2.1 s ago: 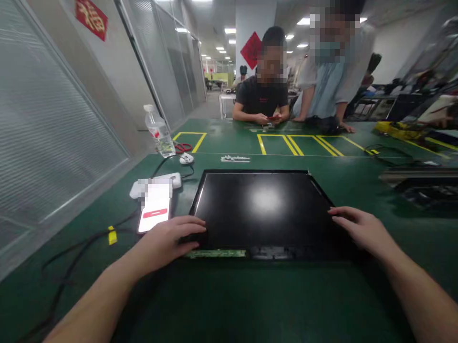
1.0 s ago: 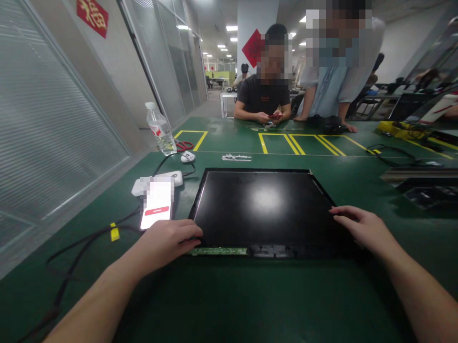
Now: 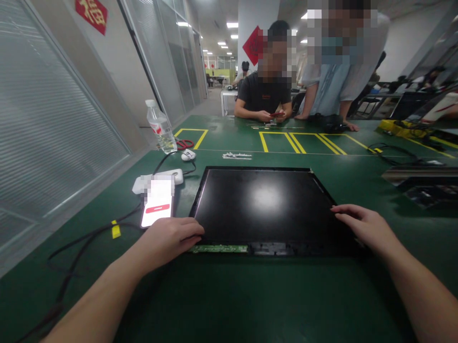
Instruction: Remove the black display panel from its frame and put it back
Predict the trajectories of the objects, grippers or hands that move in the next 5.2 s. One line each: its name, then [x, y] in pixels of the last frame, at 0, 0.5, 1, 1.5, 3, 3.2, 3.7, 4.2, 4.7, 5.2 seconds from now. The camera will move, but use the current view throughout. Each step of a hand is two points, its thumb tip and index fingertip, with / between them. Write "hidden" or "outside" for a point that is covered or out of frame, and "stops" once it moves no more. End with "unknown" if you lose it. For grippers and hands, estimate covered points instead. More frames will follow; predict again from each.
left hand: [194, 236]/[202, 238] [193, 235]/[204, 238] [196, 232]/[204, 237] [182, 210]/[190, 205] [190, 218]/[198, 204] [191, 217]/[199, 205] [193, 210]/[193, 197] [196, 211]/[192, 196] [201, 206]/[202, 199] [200, 210]/[203, 202]

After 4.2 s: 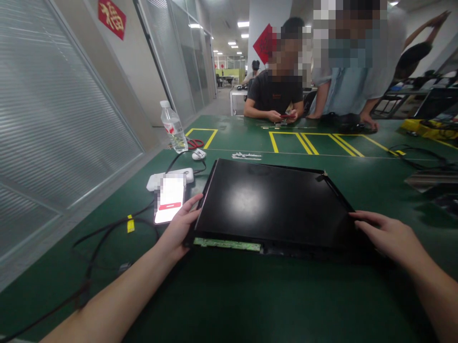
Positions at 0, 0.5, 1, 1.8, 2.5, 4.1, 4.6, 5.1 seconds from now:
black display panel: [275, 202] [275, 201] [275, 202] [274, 202] [273, 199] [331, 200] [413, 186] [413, 193]
left hand: [206, 210]/[202, 195] [211, 205]/[213, 198] [211, 209]/[213, 201] [218, 212]/[215, 203] [212, 214]/[210, 196] [201, 208]/[206, 192] [221, 236]/[226, 209] [220, 259]/[233, 228]
right hand: [356, 220]/[350, 219] [356, 220]/[350, 218] [355, 220]/[350, 219] [353, 219]/[347, 212] [349, 219]/[347, 210] [428, 217]/[421, 216] [454, 218]/outside [456, 218]/outside

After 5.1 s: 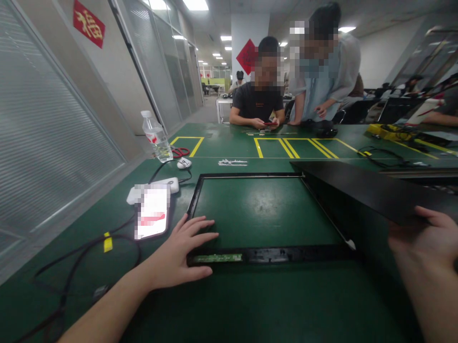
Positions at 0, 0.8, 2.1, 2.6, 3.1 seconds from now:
black display panel: [376, 190] [375, 190] [363, 186] [312, 192] [271, 214]
left hand: [208, 270]/[220, 236] [206, 268]/[219, 237] [208, 256]/[215, 226] [183, 211]/[198, 204] [173, 212]/[184, 202]
right hand: [408, 209]/[422, 210] [380, 213]/[396, 210] [390, 209]/[402, 201] [395, 206]/[401, 203] [350, 214]/[356, 208]

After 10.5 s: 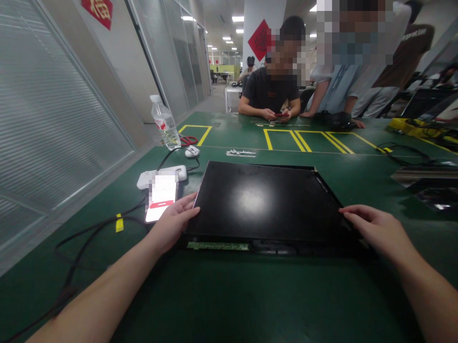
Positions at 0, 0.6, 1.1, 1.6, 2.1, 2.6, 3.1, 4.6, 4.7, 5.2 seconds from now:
left hand: [206, 210]/[205, 191] [206, 210]/[203, 192] [207, 211]/[206, 194] [209, 212]/[204, 196] [208, 213]/[206, 200] stops

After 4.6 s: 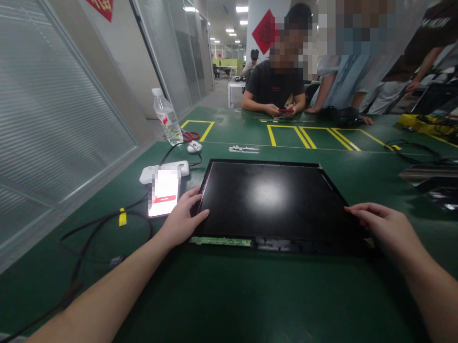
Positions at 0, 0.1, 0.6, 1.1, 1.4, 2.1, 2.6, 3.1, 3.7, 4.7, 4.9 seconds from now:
left hand: [208, 209]/[207, 198] [208, 209]/[207, 198] [207, 210]/[207, 198] [208, 210]/[207, 196] [208, 222]/[209, 204] [200, 228]/[214, 219] [198, 229]/[212, 223] stops

